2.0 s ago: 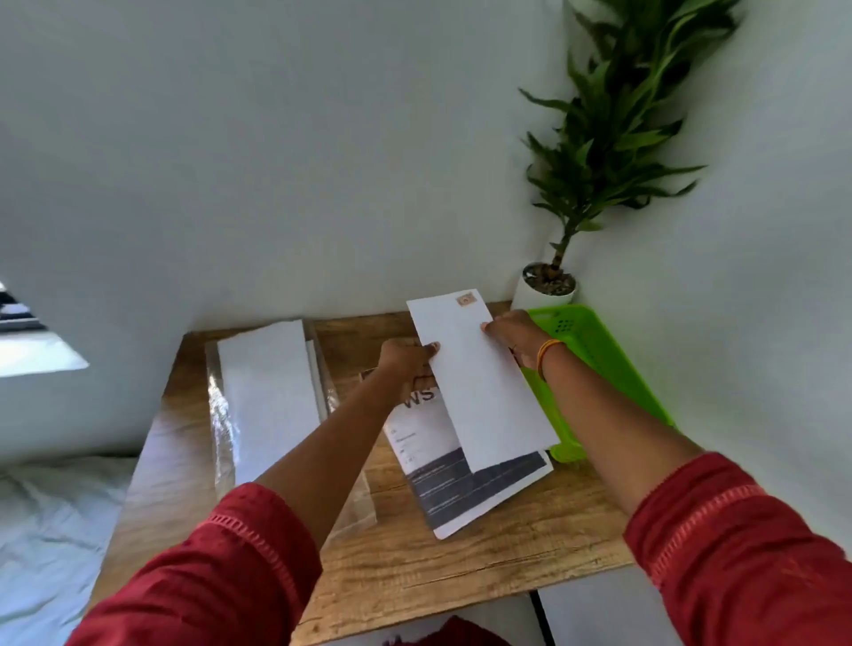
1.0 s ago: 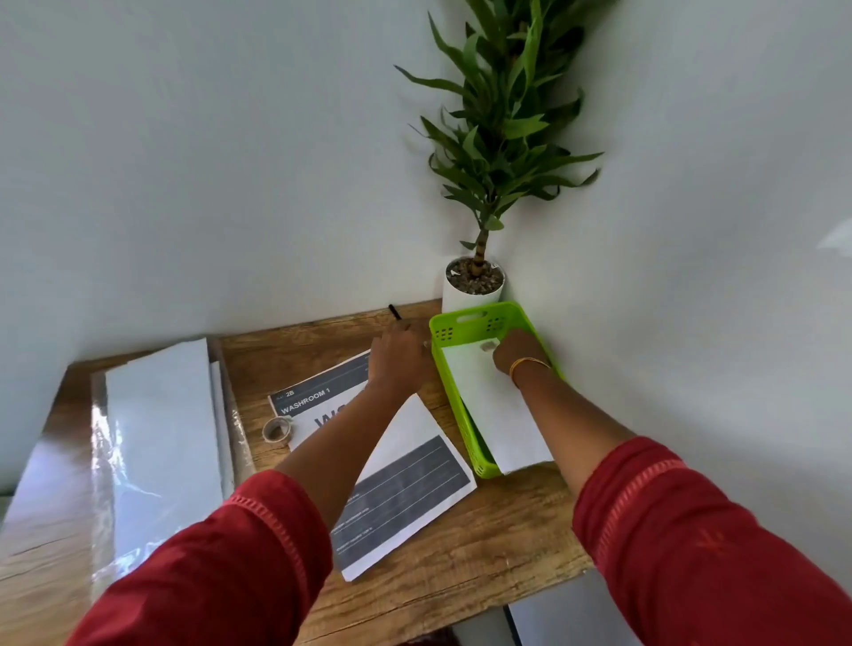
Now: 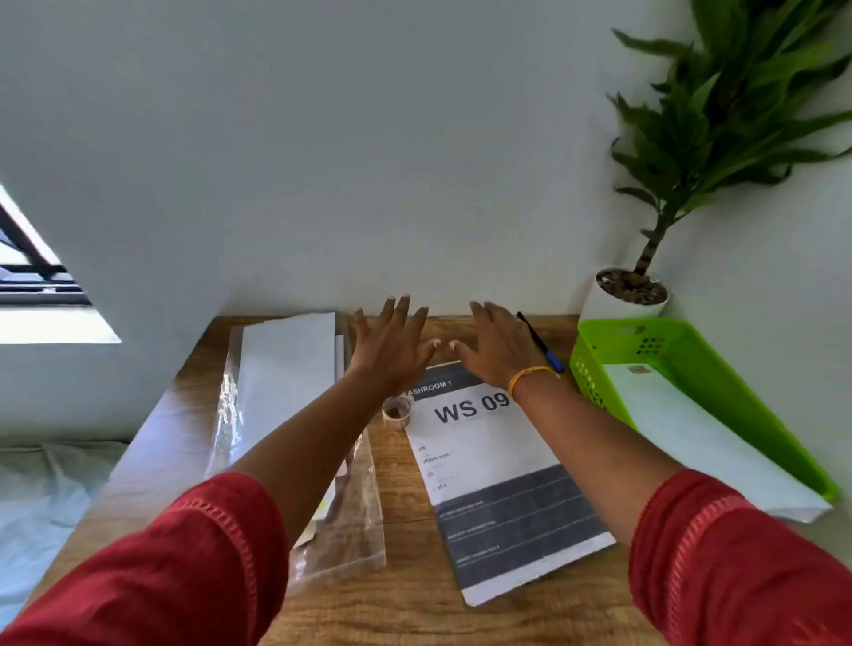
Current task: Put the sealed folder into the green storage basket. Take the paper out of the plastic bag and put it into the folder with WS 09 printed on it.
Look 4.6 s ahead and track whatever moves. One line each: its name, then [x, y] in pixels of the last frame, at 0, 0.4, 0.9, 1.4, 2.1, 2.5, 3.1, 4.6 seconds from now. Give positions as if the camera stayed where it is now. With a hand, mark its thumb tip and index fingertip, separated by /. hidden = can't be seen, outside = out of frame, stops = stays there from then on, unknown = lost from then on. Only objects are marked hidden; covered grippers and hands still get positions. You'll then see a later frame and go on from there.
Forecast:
white envelope with yellow flap strip: [286, 386] [286, 386] [286, 386] [286, 386] [286, 386] [305, 432] [369, 465] [390, 446]
left hand: [437, 339]/[423, 305] [416, 389]/[395, 344] [310, 536]/[294, 458] [248, 500]/[250, 475] [254, 502]/[258, 477] [240, 592]/[272, 530] outside/[340, 633] [296, 530]/[320, 484]
right hand: [455, 343]/[476, 303] [430, 392]/[454, 352] [317, 560]/[345, 485] [346, 514]/[346, 496] [292, 564]/[298, 548] [350, 621]/[348, 614] [432, 625]/[424, 580] [477, 526]/[472, 485]

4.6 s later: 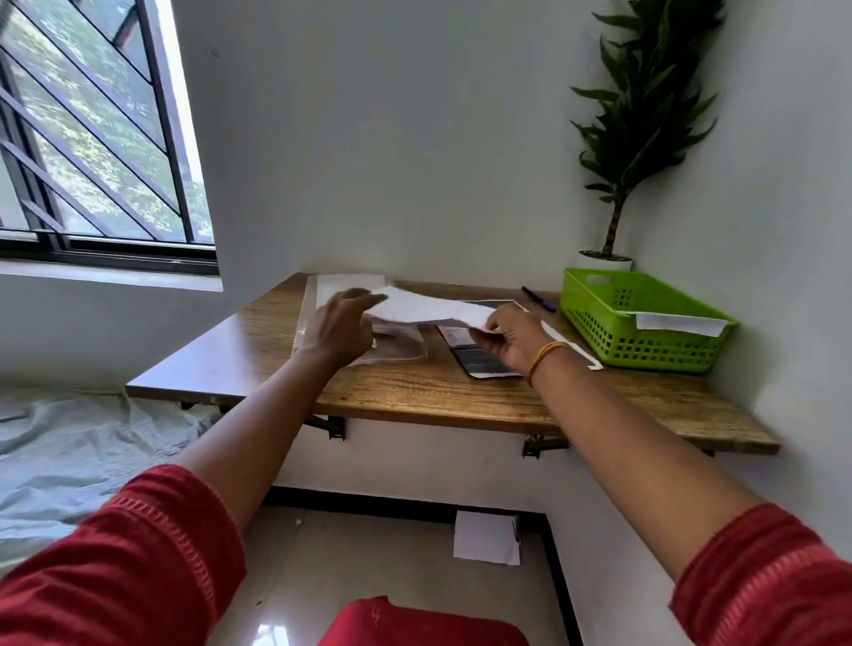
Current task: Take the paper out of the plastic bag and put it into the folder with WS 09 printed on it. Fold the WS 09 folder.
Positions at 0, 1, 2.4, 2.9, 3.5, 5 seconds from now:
WS 09 printed sheet: [482, 346] [482, 346] [491, 325] [496, 319] [492, 309] [495, 315]
white envelope with yellow flap strip: [426, 309] [352, 303] stops
left hand: [365, 318]/[384, 296] [354, 332]/[370, 328] [420, 331]/[446, 320] [416, 338]/[453, 311] [442, 329]/[439, 326] [452, 335]/[457, 325]
right hand: [484, 333]/[482, 317] [404, 326]/[415, 319] [544, 329]/[554, 325] [559, 333]/[557, 329] [524, 304]/[535, 301] [510, 341]/[511, 326]

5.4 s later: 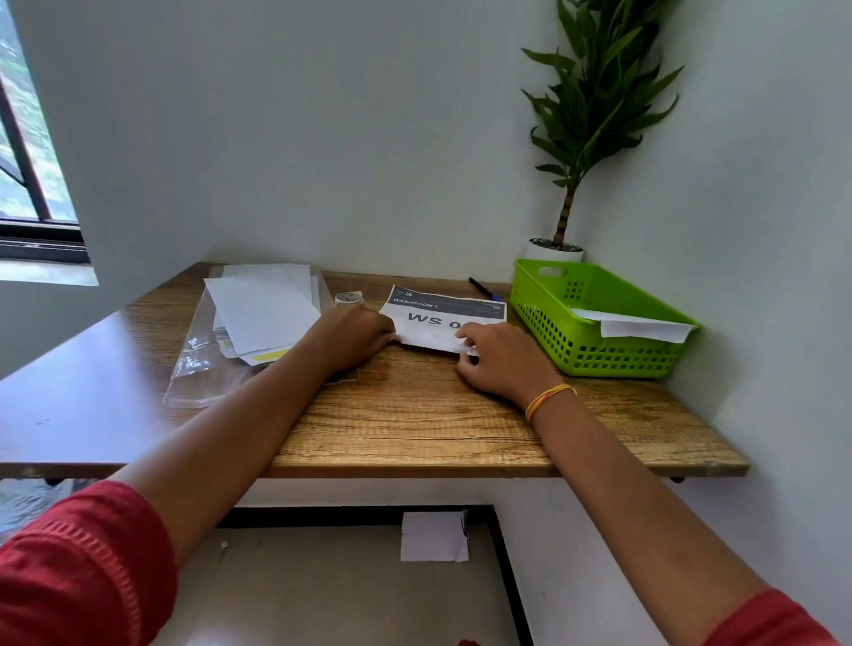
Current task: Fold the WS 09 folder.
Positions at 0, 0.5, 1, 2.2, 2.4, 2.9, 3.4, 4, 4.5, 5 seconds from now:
WS 09 printed sheet: [442, 321] [441, 323] [438, 333] [425, 329] [410, 295] [397, 319] [404, 336] [379, 364] [362, 371] [352, 355]
white envelope with yellow flap strip: [264, 313] [264, 313] [264, 313] [264, 313] [264, 313] [264, 313] [264, 313] [251, 306] [250, 307] [244, 302]
left hand: [395, 331]/[392, 329] [371, 314]/[367, 310] [378, 327]/[379, 320] [394, 319]/[399, 311] [376, 300]/[367, 248] [365, 304]/[341, 274] [347, 309]/[342, 290] [283, 349]/[280, 326] [279, 326]/[278, 324] [282, 320]/[279, 318]
right hand: [462, 352]/[456, 329] [489, 311]/[502, 296] [489, 338]/[496, 323] [448, 336]/[445, 323] [453, 298]/[452, 303] [405, 314]/[411, 316] [411, 327]/[414, 318] [382, 350]/[379, 332] [368, 362]/[353, 347] [365, 348]/[358, 335]

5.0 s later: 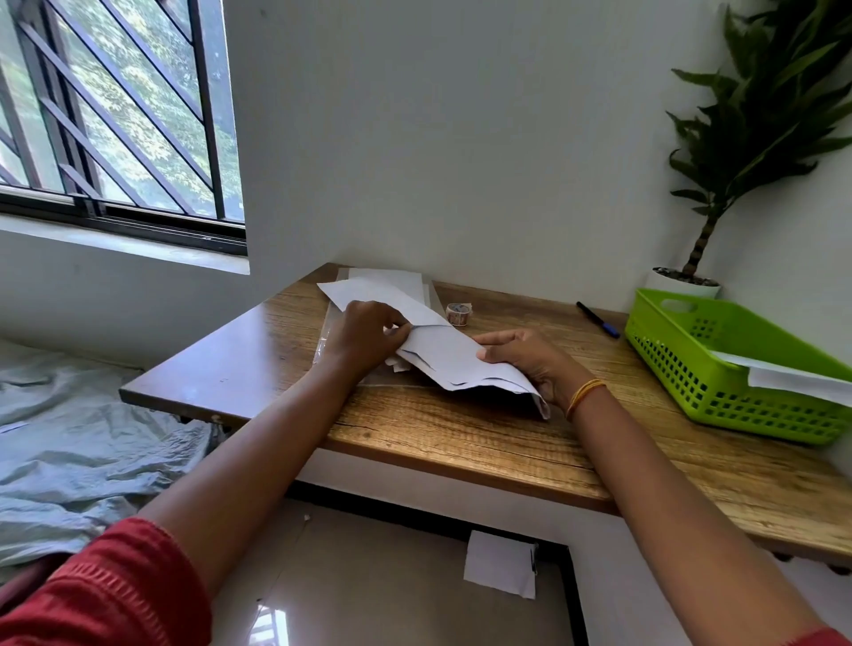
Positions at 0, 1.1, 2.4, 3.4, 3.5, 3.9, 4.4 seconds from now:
WS 09 printed sheet: [463, 364] [467, 352] [433, 363] [471, 387] [487, 397] [560, 407] [561, 401]
white envelope with yellow flap strip: [381, 302] [378, 299] [389, 304] [451, 326] [465, 333] [547, 345] [554, 349]
left hand: [408, 322]/[403, 320] [415, 329]/[412, 329] [408, 329]/[404, 328] [461, 366]/[460, 359] [478, 375]/[476, 368] [557, 389]/[555, 382] [557, 378]/[555, 374]
right hand: [478, 359]/[470, 345] [471, 354]/[476, 363] [444, 345]/[453, 353] [490, 378]/[499, 383] [507, 391]/[519, 394] [585, 408]/[587, 406] [580, 417]/[593, 402]

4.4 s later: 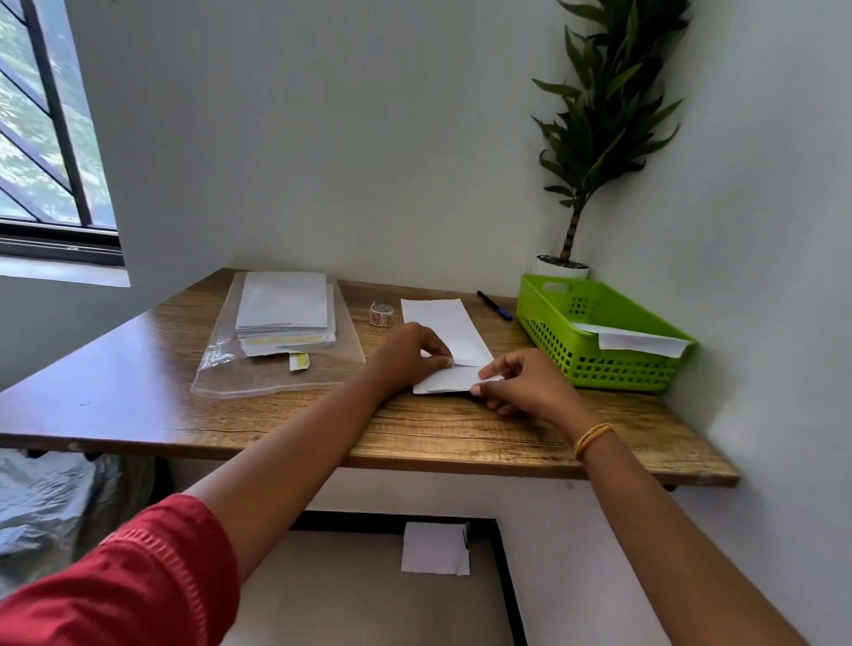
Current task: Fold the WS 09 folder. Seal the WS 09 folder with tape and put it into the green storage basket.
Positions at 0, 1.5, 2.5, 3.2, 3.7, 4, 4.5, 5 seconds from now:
white envelope with yellow flap strip: [446, 333] [438, 332] [440, 331] [434, 336] [434, 334] [442, 336] [453, 316] [427, 283]
left hand: [450, 360]/[449, 356] [448, 353]/[450, 348] [441, 365]/[434, 357] [446, 383]/[439, 356] [443, 381]/[430, 356] [450, 379]/[437, 361] [427, 336]/[431, 336] [342, 280]/[372, 301]
right hand: [469, 393]/[481, 377] [446, 361]/[463, 347] [474, 362]/[474, 361] [477, 373]/[468, 366] [484, 361]/[484, 369] [463, 347]/[487, 341] [472, 329]/[492, 321] [500, 305]/[490, 296]

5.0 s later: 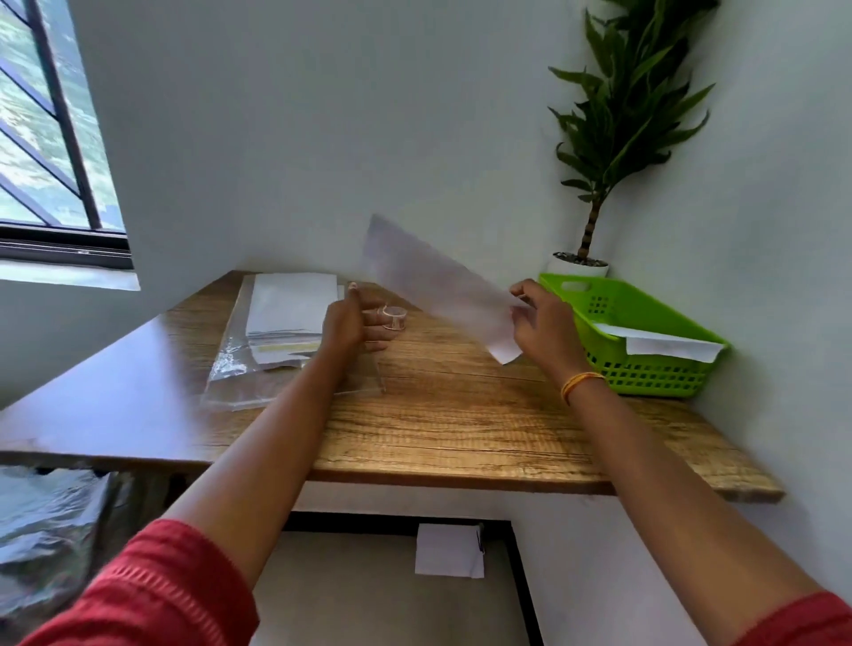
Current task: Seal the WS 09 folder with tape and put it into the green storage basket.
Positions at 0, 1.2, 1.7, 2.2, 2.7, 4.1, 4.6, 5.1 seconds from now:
white envelope with yellow flap strip: [443, 288] [483, 365] stops
small piece of stamp tape: hidden hidden hidden hidden [388, 301] [391, 334] [391, 336] [393, 342]
left hand: [355, 285]/[386, 307] [371, 306]/[365, 316] [379, 293]/[381, 302] [382, 293]/[382, 295] [389, 296]/[387, 285] [373, 334]/[376, 330] [386, 332]/[388, 327] [394, 340]/[392, 335]
right hand: [519, 310]/[509, 300] [386, 323]/[389, 319] [397, 314]/[392, 308] [401, 300]/[405, 281] [388, 303]/[388, 300] [390, 328]/[388, 330] [390, 332]/[388, 335] [391, 332]/[387, 327]

